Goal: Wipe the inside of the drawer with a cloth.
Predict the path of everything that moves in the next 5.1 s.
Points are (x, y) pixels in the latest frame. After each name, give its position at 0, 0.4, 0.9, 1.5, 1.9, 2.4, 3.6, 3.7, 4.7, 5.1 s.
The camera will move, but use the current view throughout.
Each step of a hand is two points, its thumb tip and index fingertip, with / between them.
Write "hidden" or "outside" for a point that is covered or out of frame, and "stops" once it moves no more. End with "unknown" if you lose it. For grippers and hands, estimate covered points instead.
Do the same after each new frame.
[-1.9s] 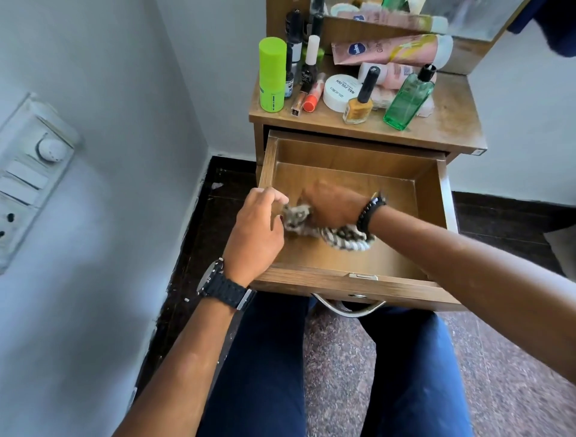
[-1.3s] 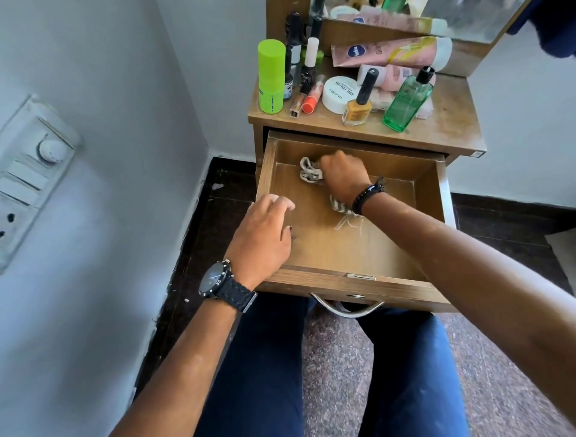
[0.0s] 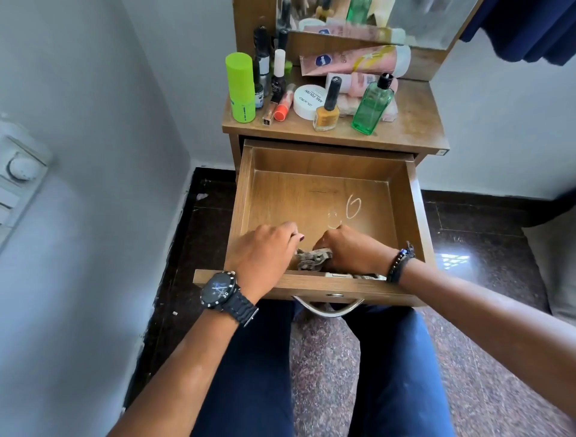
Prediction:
checkered cloth: (326, 261) (331, 189) (334, 262) (343, 222) (346, 252) (347, 207) (360, 265) (367, 257) (365, 259) (350, 191)
left hand: (303, 230)/(296, 238) (299, 232)/(294, 244) (303, 229)/(292, 247) (304, 227)/(291, 250) (300, 224)/(290, 250) (301, 226)/(290, 249) (325, 228)/(309, 257) (325, 227)/(309, 257) (344, 227)/(319, 259) (344, 228)/(320, 255)
right hand: (321, 262)/(316, 259) (336, 177)/(334, 176) (330, 262)/(321, 254) (334, 209)/(334, 199) (337, 247)/(330, 232) (347, 193)/(347, 188) (366, 257)/(350, 248) (359, 249)/(350, 234) (367, 234)/(359, 234) (351, 188)/(344, 179)

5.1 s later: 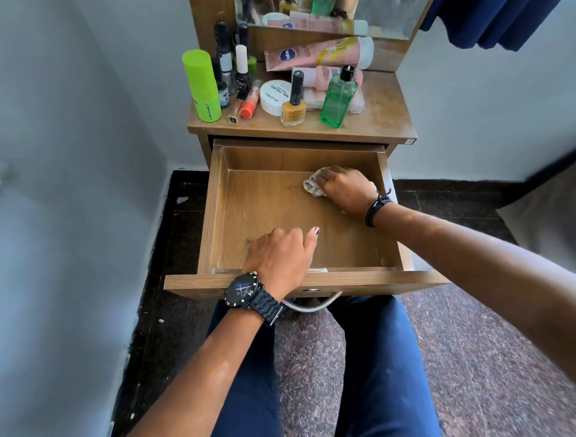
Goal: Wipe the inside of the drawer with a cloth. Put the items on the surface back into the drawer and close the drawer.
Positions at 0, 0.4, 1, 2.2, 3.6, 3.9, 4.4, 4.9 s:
checkered cloth: (326, 186) (343, 190) (352, 210) (267, 253) (338, 228) (387, 221) (448, 134) (419, 74)
left hand: (318, 223)/(297, 251) (311, 225)/(295, 252) (304, 228)/(293, 254) (173, 214)/(184, 205) (324, 205)/(292, 180) (348, 189)/(343, 178) (411, 158)/(415, 115) (379, 104)/(397, 79)
right hand: (327, 182)/(319, 174) (344, 188)/(339, 171) (349, 201)/(342, 184) (254, 250)/(251, 234) (323, 194)/(312, 202) (380, 202)/(381, 159) (432, 151)/(417, 123) (411, 107)/(401, 81)

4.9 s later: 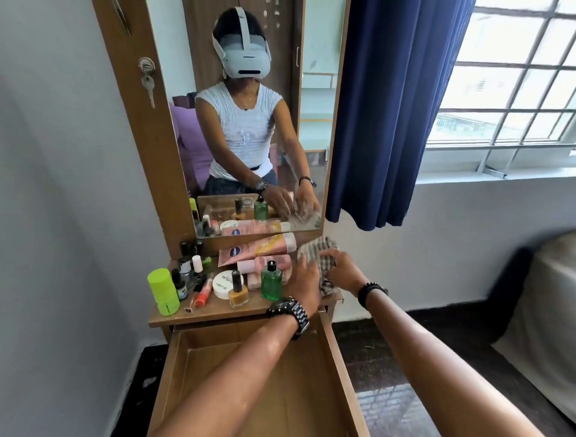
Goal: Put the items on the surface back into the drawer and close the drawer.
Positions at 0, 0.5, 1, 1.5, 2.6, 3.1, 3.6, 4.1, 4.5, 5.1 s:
checkered cloth: (320, 261) (313, 272) stops
pink Vaseline lotion tube: (257, 249) (257, 249) (265, 246) (265, 244) (297, 290) (302, 373) (307, 387) (317, 392) stops
left hand: (305, 278)/(314, 258) (310, 244)/(318, 240) (248, 244)/(247, 244) (254, 251)/(249, 242) (303, 308)/(286, 272) (304, 385)/(294, 349) (311, 390)/(301, 381) (322, 403)/(309, 385) (285, 365)/(281, 356) (236, 273)/(235, 257)
right hand: (332, 274)/(320, 257) (324, 254)/(323, 246) (293, 239)/(300, 246) (283, 229)/(293, 234) (321, 348)/(312, 321) (312, 421)/(313, 375) (323, 405)/(316, 391) (312, 387)/(317, 378) (317, 375)/(310, 364) (272, 277)/(275, 253)

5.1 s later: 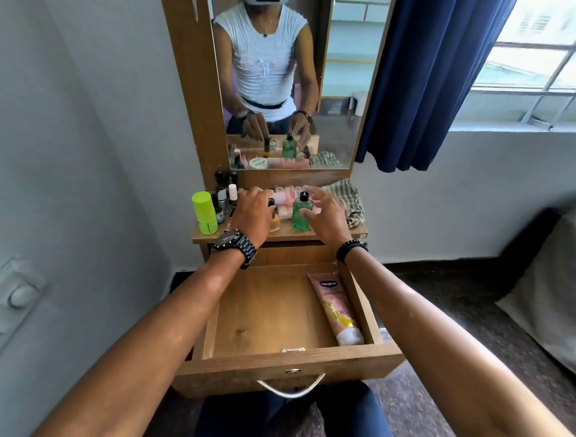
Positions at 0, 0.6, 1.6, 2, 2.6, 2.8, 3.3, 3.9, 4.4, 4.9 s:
green bottle with black cap: (302, 212) (304, 253) (319, 328) stops
yellow nail polish bottle: (274, 217) (281, 266) (299, 332) stops
small pink bottle: (287, 196) (287, 196) (287, 196) (287, 196) (287, 196) (287, 196) (294, 197) (278, 253) (279, 322) (280, 325)
left hand: (270, 202)/(269, 188) (278, 249)/(278, 244) (288, 317)/(296, 314) (294, 333)/(297, 316) (276, 246)/(277, 239) (275, 214)/(275, 207) (274, 200)/(283, 182) (276, 240)/(261, 228) (280, 316)/(280, 297) (281, 323)/(275, 297)
right hand: (303, 208)/(307, 186) (306, 245)/(307, 234) (314, 316)/(316, 300) (313, 323)/(317, 302) (298, 265)/(297, 261) (301, 225)/(296, 220) (311, 204)/(302, 191) (275, 268)/(283, 259) (290, 323)/(292, 324) (299, 318)/(300, 316)

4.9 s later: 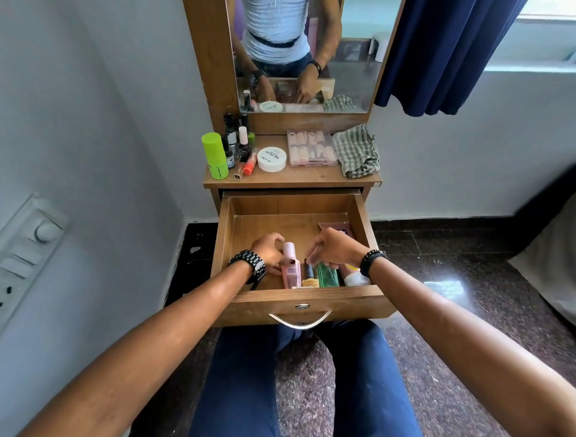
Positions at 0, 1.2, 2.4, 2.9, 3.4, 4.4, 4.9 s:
clear case of press-on nails: (311, 148) (314, 147) (264, 231) (256, 228) (254, 231) (251, 228) (251, 228)
lime green spray can: (214, 156) (214, 156) (214, 156) (214, 156) (214, 156) (214, 151) (227, 176)
round white jar: (271, 159) (271, 159) (271, 159) (271, 159) (271, 159) (271, 159) (279, 168)
left hand: (291, 266)/(286, 242) (300, 169)/(304, 156) (254, 252)/(252, 238) (243, 241)/(250, 227) (248, 243)/(252, 228) (228, 158)/(205, 144) (239, 176)/(222, 168)
right hand: (309, 261)/(310, 260) (330, 162)/(336, 154) (289, 236)/(288, 229) (274, 240)/(269, 232) (267, 248)/(262, 235) (274, 173)/(271, 150) (273, 173)/(284, 164)

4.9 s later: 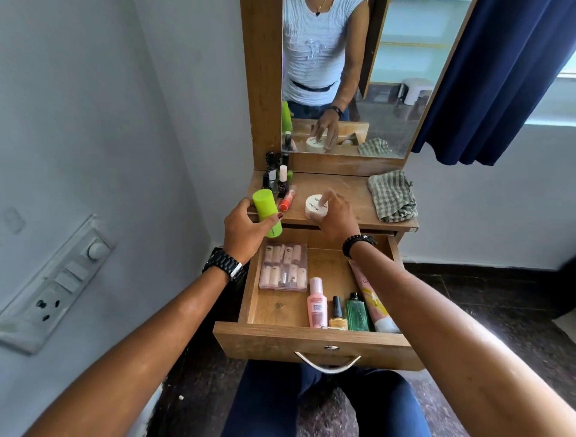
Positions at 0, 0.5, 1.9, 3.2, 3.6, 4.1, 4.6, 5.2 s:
lime green spray can: (267, 213) (284, 293) (302, 309) stops
round white jar: (316, 207) (332, 261) (323, 271) (272, 316) stops
coral lip gloss tube: (286, 200) (286, 200) (286, 200) (286, 200) (286, 200) (286, 200) (297, 199) (304, 207)
slim brown lip gloss tube: (276, 206) (276, 206) (276, 206) (276, 206) (276, 206) (276, 206) (274, 204) (285, 224)
left hand: (279, 214)/(263, 204) (296, 298)/(288, 264) (308, 306)/(298, 274) (254, 280)/(261, 266) (262, 266)/(266, 253) (274, 191)/(262, 184) (280, 202)/(268, 200) (291, 221)/(280, 228)
right hand: (309, 212)/(321, 203) (326, 264)/(336, 251) (315, 282)/(322, 262) (304, 286)/(291, 281) (304, 273)/(296, 272) (291, 199)/(287, 194) (293, 201)/(292, 204) (307, 209)/(305, 213)

